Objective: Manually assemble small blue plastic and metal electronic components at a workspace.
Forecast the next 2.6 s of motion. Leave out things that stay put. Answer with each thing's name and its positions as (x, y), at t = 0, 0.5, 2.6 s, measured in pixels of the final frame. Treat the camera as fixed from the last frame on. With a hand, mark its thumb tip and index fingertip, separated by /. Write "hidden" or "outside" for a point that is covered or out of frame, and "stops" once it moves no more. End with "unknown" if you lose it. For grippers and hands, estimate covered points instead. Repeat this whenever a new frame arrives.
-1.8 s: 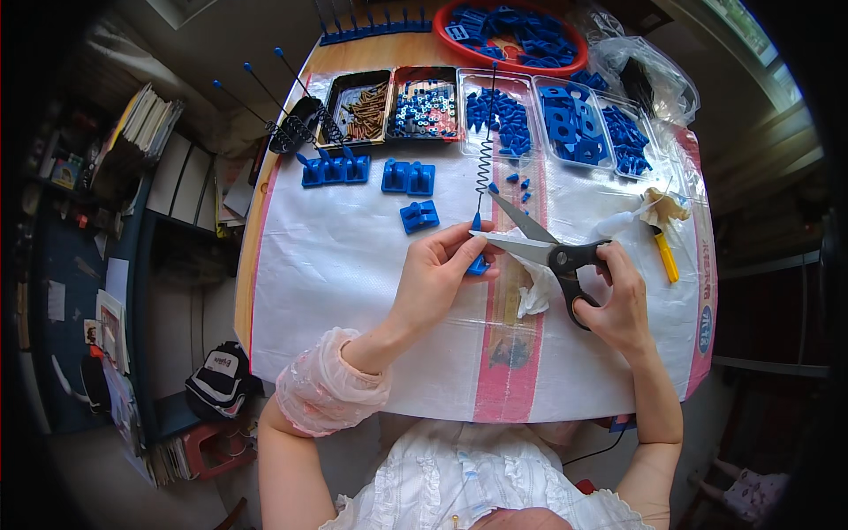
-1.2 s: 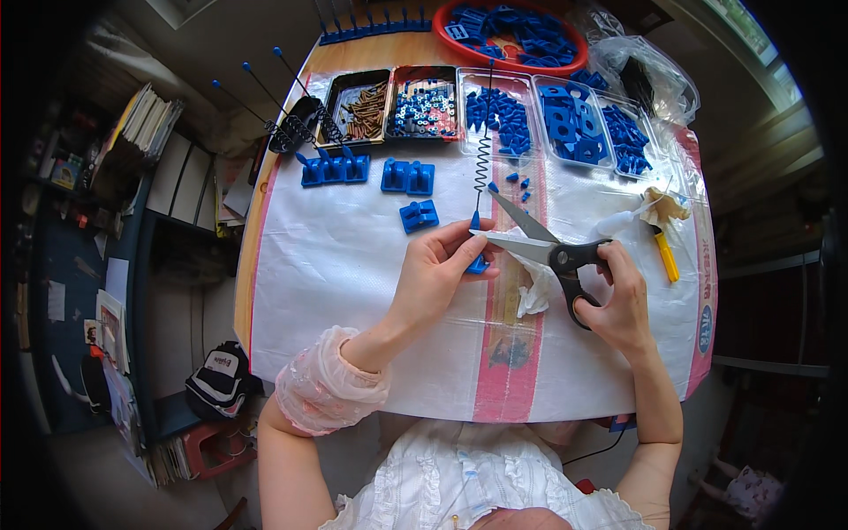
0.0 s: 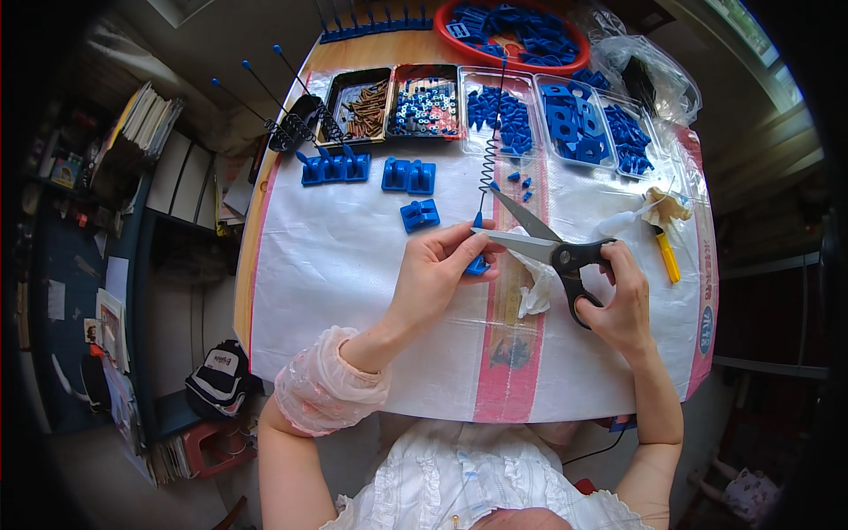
black-handled scissors: (558, 253) (558, 253) (583, 239)
left hand: (484, 237)/(494, 222) (485, 238)/(494, 222) (455, 214)/(481, 225)

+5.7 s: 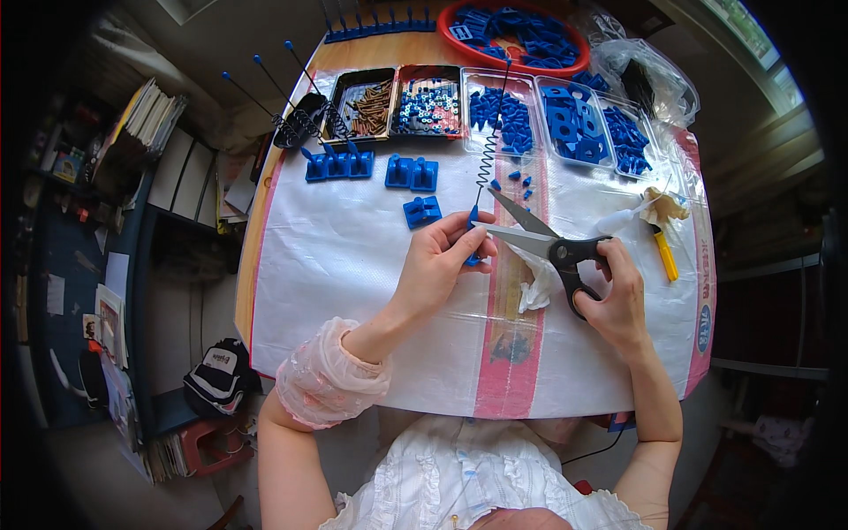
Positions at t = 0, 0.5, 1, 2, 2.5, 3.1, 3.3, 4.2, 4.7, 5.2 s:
black-handled scissors: (558, 250) (558, 249) (558, 249) (558, 250) (558, 251) (574, 240) (592, 234) (727, 281) (701, 285) (696, 279)
left hand: (481, 230)/(494, 219) (482, 230)/(493, 217) (483, 229)/(494, 218) (483, 230)/(494, 217) (481, 232)/(493, 220) (469, 214)/(489, 224) (462, 209)/(491, 227) (468, 211)/(498, 230) stops
right hand: (583, 288)/(599, 254) (584, 288)/(598, 254) (584, 287)/(599, 254) (584, 288)/(598, 254) (584, 289)/(599, 254) (592, 278)/(610, 246) (600, 272)/(621, 243) (719, 308)/(730, 299) (701, 314)/(712, 308) (694, 308)/(705, 307)

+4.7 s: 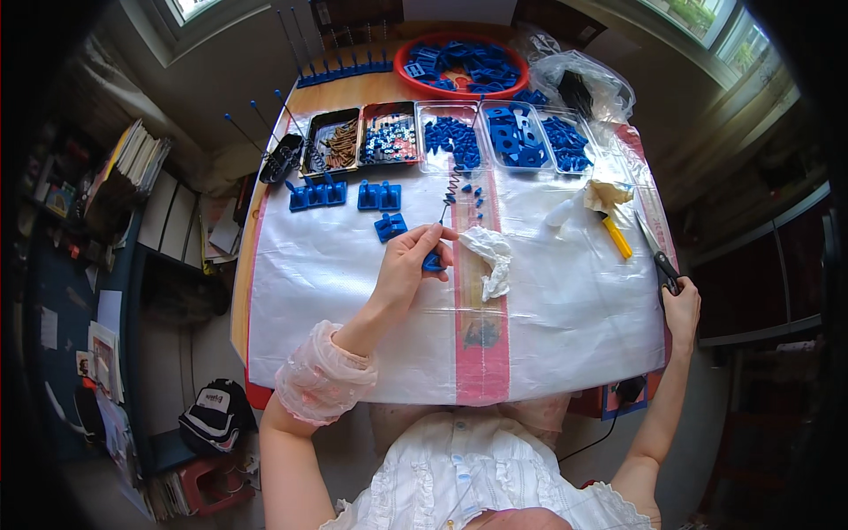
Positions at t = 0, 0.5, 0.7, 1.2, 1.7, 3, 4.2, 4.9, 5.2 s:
blue base with coiled antenna: (440, 225) (443, 222) (446, 222) (457, 230) (461, 233) (448, 222) (464, 230) (464, 240) (453, 225)
crumpled white tissue: (493, 256) (493, 256) (493, 256) (493, 256) (479, 231) (467, 228) (476, 200) (457, 236) (485, 207)
left hand: (433, 221)/(455, 237) (431, 225)/(457, 229) (432, 227)/(458, 229) (447, 239)/(461, 235) (457, 248)/(464, 243) (448, 241)/(445, 236) (461, 260)/(456, 238) (464, 267)/(467, 221) (456, 251)/(450, 225)
right hand: (668, 288)/(678, 281) (659, 285)/(671, 282) (659, 285)/(671, 282) (532, 285)/(527, 270) (495, 243)/(497, 240) (480, 229)/(489, 226) (492, 208)/(490, 203) (470, 238)/(470, 231) (501, 209)/(504, 204)

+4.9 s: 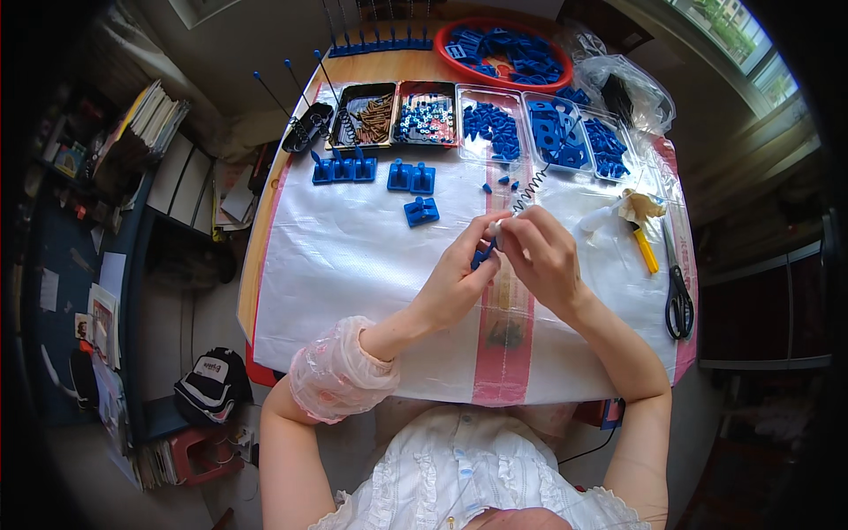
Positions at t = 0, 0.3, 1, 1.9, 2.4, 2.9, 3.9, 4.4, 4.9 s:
blue base with coiled antenna: (498, 235) (487, 218) (504, 221) (515, 233) (506, 230) (507, 226) (517, 241) (526, 260) (530, 270)
crumpled white tissue: (497, 231) (530, 204) (501, 238) (516, 229) (506, 237) (525, 233) (522, 247) stops
left hand: (496, 263)/(504, 215) (489, 245)/(484, 216) (490, 250)/(489, 248) (488, 233)/(505, 238) (495, 269)/(495, 238) (489, 260)/(494, 250) (504, 251)/(530, 246) (513, 273)/(528, 268) (516, 274)/(531, 282)
right hand: (506, 233)/(508, 227) (542, 207)/(547, 203) (496, 234)/(498, 229) (515, 229)/(507, 221) (497, 232)/(491, 226) (515, 235)/(504, 189) (550, 247)/(549, 239) (538, 263)/(527, 253) (538, 261)/(531, 262)

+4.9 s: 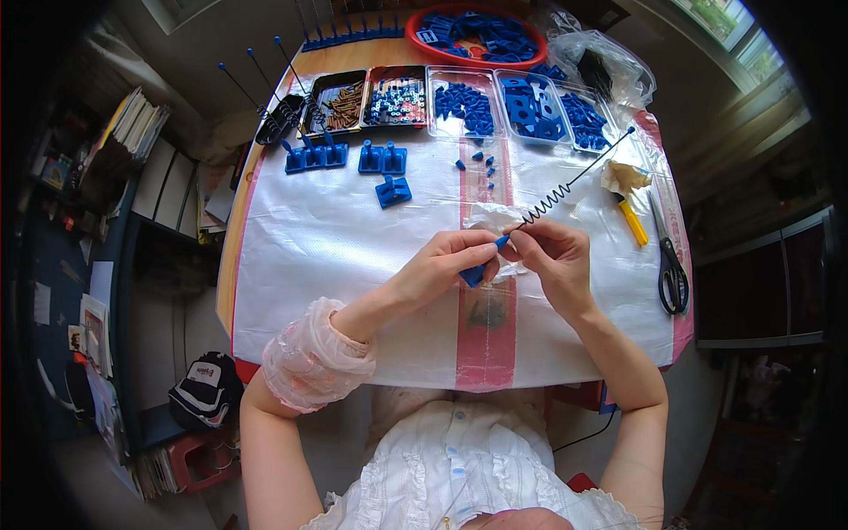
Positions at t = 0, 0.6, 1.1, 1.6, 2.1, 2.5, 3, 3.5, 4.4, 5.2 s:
blue base with coiled antenna: (504, 240) (505, 243) (502, 254) (504, 263) (246, 176) (262, 151) (264, 152) (263, 145) stops
crumpled white tissue: (498, 220) (498, 220) (498, 220) (498, 220) (498, 220) (498, 220) (498, 220) (495, 231) (543, 216) (569, 226)
square blue plastic base: (392, 192) (392, 192) (392, 192) (392, 192) (392, 192) (392, 192) (392, 192) (392, 192) (450, 226) (457, 228)
left hand: (492, 248)/(510, 257) (497, 254)/(514, 273) (501, 274)/(510, 273) (506, 282)/(510, 263) (261, 182)/(258, 180) (273, 156)/(268, 157) (263, 171)/(256, 170) (377, 214)/(378, 199) (446, 225)/(442, 217) (450, 229)/(456, 222)
right hand: (515, 234)/(508, 235) (516, 249)/(511, 242) (519, 260)/(516, 251) (517, 265)/(518, 254) (504, 272)/(494, 256) (500, 280)/(491, 271) (504, 279)/(495, 270) (503, 266)/(495, 252) (543, 230)/(539, 221) (637, 112)/(638, 110)

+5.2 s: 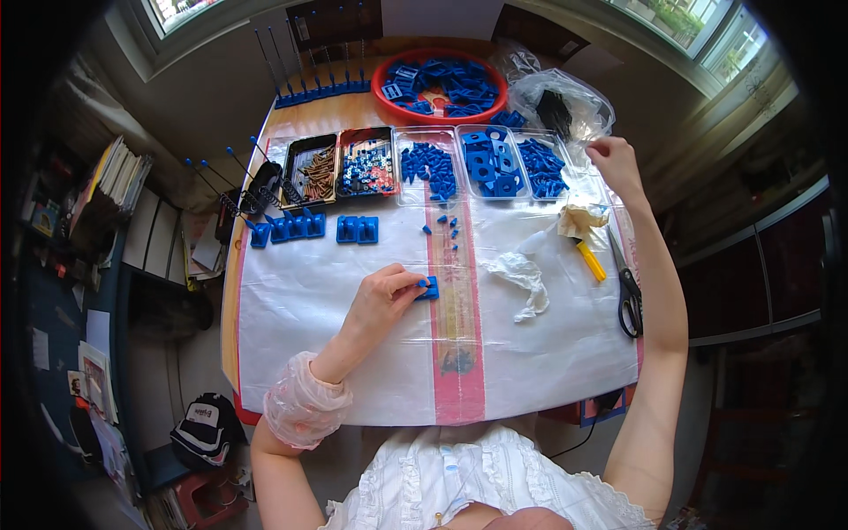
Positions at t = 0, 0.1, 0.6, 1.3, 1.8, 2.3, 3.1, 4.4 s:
black coiled wire: hidden hidden hidden (676, 229) (462, 241) (444, 269) (535, 269) (571, 329)
left hand: (418, 289)/(423, 282) (414, 289)/(419, 282) (419, 293)/(423, 285) (432, 293)/(432, 285) (428, 294)/(427, 284) (428, 295)/(426, 285) (416, 288)/(415, 271) (476, 292)/(490, 292)
right hand: (590, 148)/(591, 145) (572, 127)/(574, 124) (567, 118)/(575, 118) (681, 224)/(678, 224) (436, 270)/(437, 265) (437, 286)/(434, 280) (498, 277)/(501, 273) (518, 307)/(525, 303)

